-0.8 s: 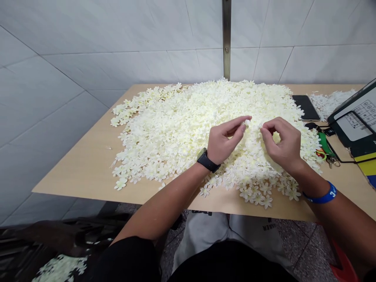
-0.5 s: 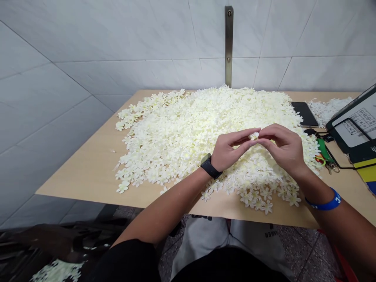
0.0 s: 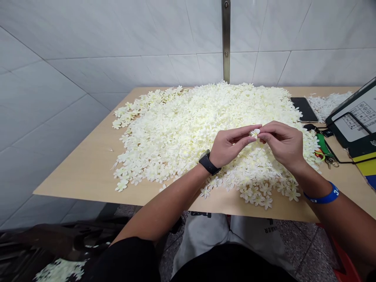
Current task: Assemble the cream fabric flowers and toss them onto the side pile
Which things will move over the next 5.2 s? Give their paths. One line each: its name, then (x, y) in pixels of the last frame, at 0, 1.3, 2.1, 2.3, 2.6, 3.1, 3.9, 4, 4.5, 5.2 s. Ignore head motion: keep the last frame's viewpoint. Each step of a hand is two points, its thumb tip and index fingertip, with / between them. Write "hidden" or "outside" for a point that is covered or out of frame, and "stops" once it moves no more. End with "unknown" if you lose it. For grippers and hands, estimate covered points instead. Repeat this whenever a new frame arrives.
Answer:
cream fabric flower: (255, 134) (254, 132) (255, 133) (255, 133) (254, 132) (246, 127) (255, 131) (254, 131) (252, 129) (255, 131)
left hand: (257, 140)/(261, 128) (255, 139)/(260, 127) (255, 138)/(259, 127) (253, 138)/(260, 126) (251, 136)/(258, 127) (243, 129)/(251, 121) (248, 135)/(256, 127) (247, 133)/(254, 126) (251, 132)/(254, 124) (253, 134)/(259, 126)

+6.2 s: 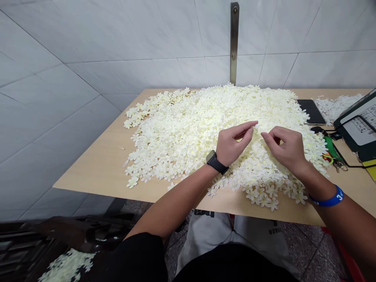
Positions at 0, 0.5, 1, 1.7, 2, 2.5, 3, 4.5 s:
cream fabric flower: (256, 129) (262, 132) (260, 130) (263, 133) (264, 137) (259, 133) stops
left hand: (252, 130)/(258, 123) (259, 134)/(263, 126) (260, 135)/(262, 126) (265, 141)/(266, 130) (263, 136)/(260, 136) (257, 131)/(255, 133) (260, 136)/(259, 133) (261, 132)/(251, 132)
right hand: (261, 134)/(270, 145) (263, 135)/(264, 141) (262, 134)/(267, 140) (266, 133)/(264, 138) (266, 133)/(266, 142) (260, 136)/(260, 135) (260, 137)/(259, 134) (268, 131)/(270, 132)

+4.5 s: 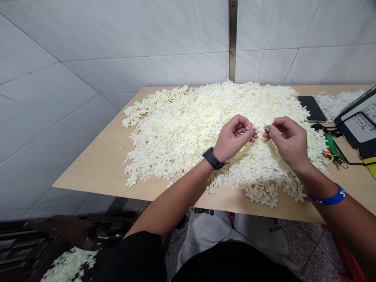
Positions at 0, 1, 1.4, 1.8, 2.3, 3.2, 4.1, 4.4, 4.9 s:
cream fabric flower: (260, 131) (260, 131) (261, 131) (261, 134) (261, 134) (258, 130) (246, 126) stops
left hand: (260, 130)/(251, 130) (257, 133)/(260, 131) (256, 132)/(260, 131) (259, 134)/(261, 133) (260, 136)/(261, 135) (257, 126)/(250, 130) (245, 123)/(247, 123) (244, 126)/(247, 118) (248, 125)/(243, 130)
right hand: (267, 128)/(270, 130) (258, 135)/(262, 138) (263, 131)/(262, 133) (264, 136)/(263, 135) (261, 135)/(262, 136) (263, 131)/(264, 136) stops

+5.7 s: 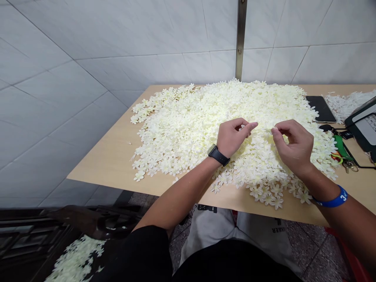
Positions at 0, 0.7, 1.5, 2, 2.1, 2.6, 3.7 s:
cream fabric flower: (253, 128) (268, 131) (265, 130) (264, 134) (264, 132) (261, 133) (155, 94)
left hand: (257, 123)/(253, 131) (264, 130)/(264, 130) (268, 132)/(264, 132) (266, 129)/(261, 138) (265, 128)/(264, 133) (259, 127)/(258, 132) (152, 98)/(158, 92)
right hand: (274, 130)/(274, 135) (271, 134)/(271, 136) (267, 135)/(267, 133) (266, 137)/(267, 145) (266, 135)/(265, 142) (265, 135)/(265, 138) (280, 130)/(285, 108)

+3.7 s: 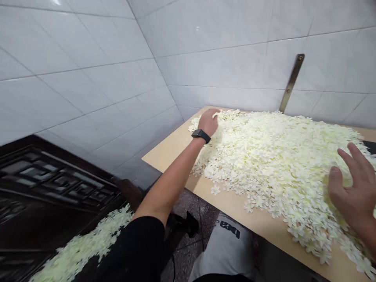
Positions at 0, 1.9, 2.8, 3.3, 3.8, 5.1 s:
cream fabric flower: (216, 114) (186, 113) hidden hidden hidden hidden
cream fabric flower: hidden hidden (280, 126) (318, 71) hidden outside
left hand: (214, 117)/(218, 114) (184, 110)/(186, 107) (275, 122)/(281, 124) (330, 67)/(332, 64) outside outside
right hand: (329, 167)/(338, 148) (357, 146)/(347, 138) (294, 126)/(290, 127) (365, 63)/(353, 69) outside unknown

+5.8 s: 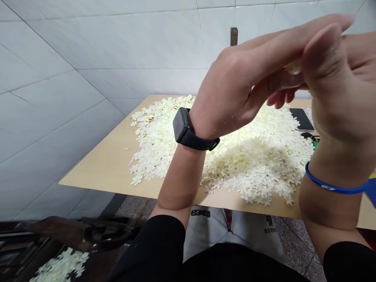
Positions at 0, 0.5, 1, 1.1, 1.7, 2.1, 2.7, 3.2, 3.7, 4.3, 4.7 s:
cream fabric flower: (294, 67) (310, 61) (313, 80) (308, 77) (292, 68) (274, 67) hidden hidden hidden (291, 63) hidden
left hand: (288, 68)/(332, 26) (326, 52)/(355, 3) (321, 83)/(334, 30) (317, 81)/(332, 28) (280, 68)/(303, 56) (275, 74)/(293, 55) (277, 77)/(315, 48) (280, 79)/(313, 46) (283, 74)/(302, 60) (275, 68)/(291, 55) (271, 72)/(293, 55)

